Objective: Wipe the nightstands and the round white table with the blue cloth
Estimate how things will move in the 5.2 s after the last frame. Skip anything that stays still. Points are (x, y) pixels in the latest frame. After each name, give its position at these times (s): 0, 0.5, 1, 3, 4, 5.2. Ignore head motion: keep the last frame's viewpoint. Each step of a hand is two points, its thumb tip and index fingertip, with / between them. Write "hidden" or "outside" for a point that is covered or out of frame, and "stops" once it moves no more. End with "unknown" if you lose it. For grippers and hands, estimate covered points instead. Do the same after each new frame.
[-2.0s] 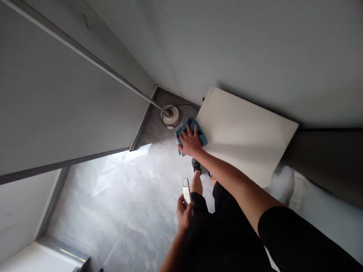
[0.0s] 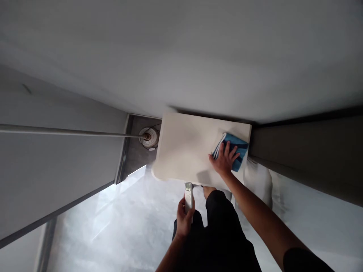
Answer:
blue patterned cloth: (233, 150) (180, 124) (215, 135) outside outside outside
white remote control: (176, 202) (171, 203) (180, 177) (192, 139) (192, 139) hidden
right hand: (212, 152)/(223, 142) (165, 138)/(168, 124) (201, 149)/(204, 135) outside/(179, 268) outside outside

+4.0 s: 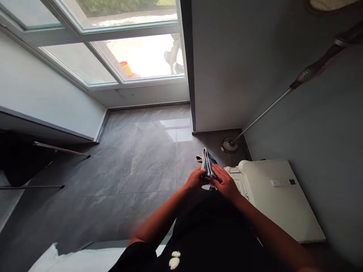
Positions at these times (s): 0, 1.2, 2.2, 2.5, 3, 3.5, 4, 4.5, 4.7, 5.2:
blue patterned cloth: (208, 165) (134, 190) (25, 191) (10, 191) outside outside outside outside outside outside
right hand: (210, 178)/(208, 167) (142, 200)/(139, 196) (28, 182)/(38, 176) (9, 182)/(17, 177) outside outside outside outside outside outside

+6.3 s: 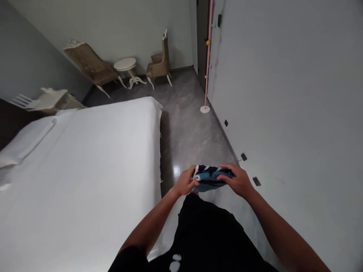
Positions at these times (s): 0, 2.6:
blue patterned cloth: (212, 178) (176, 52)
left hand: (200, 182)/(201, 171) (174, 48)/(172, 43)
right hand: (216, 174)/(218, 167) (179, 47)/(172, 52)

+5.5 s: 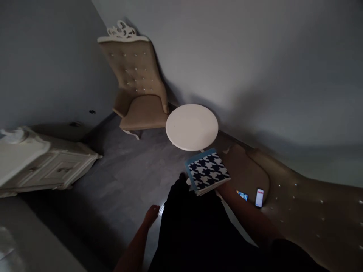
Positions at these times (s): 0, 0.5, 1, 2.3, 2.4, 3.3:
blue patterned cloth: hidden hidden (204, 116) (209, 126) (209, 126) (212, 124)

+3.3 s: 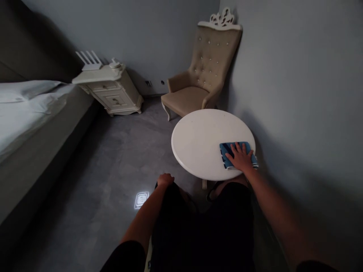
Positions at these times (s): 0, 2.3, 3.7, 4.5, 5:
blue patterned cloth: (238, 155) (230, 119) (236, 127) (207, 126) (249, 137)
left hand: (173, 177)/(170, 178) (171, 169)/(174, 167) (169, 169)/(171, 170) (168, 169)/(169, 174) (173, 168)/(173, 173)
right hand: (226, 152)/(230, 145) (220, 114)/(228, 112) (226, 120)/(235, 119) (197, 125)/(202, 119) (240, 130)/(248, 128)

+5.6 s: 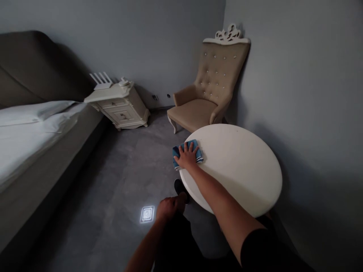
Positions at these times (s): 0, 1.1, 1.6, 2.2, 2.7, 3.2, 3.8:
blue patterned cloth: (187, 154) (214, 155) (198, 164) (271, 168) (185, 171) (249, 173) (232, 182)
left hand: (178, 199)/(178, 204) (178, 199)/(177, 205) (180, 199)/(179, 205) (183, 200)/(183, 206) (177, 202)/(177, 205) (186, 200)/(186, 204) (180, 200)/(178, 206)
right hand: (175, 156)/(181, 146) (202, 154)/(209, 146) (186, 167)/(190, 155) (259, 159)/(268, 155) (171, 174)/(177, 161) (235, 171)/(239, 160) (218, 181)/(223, 169)

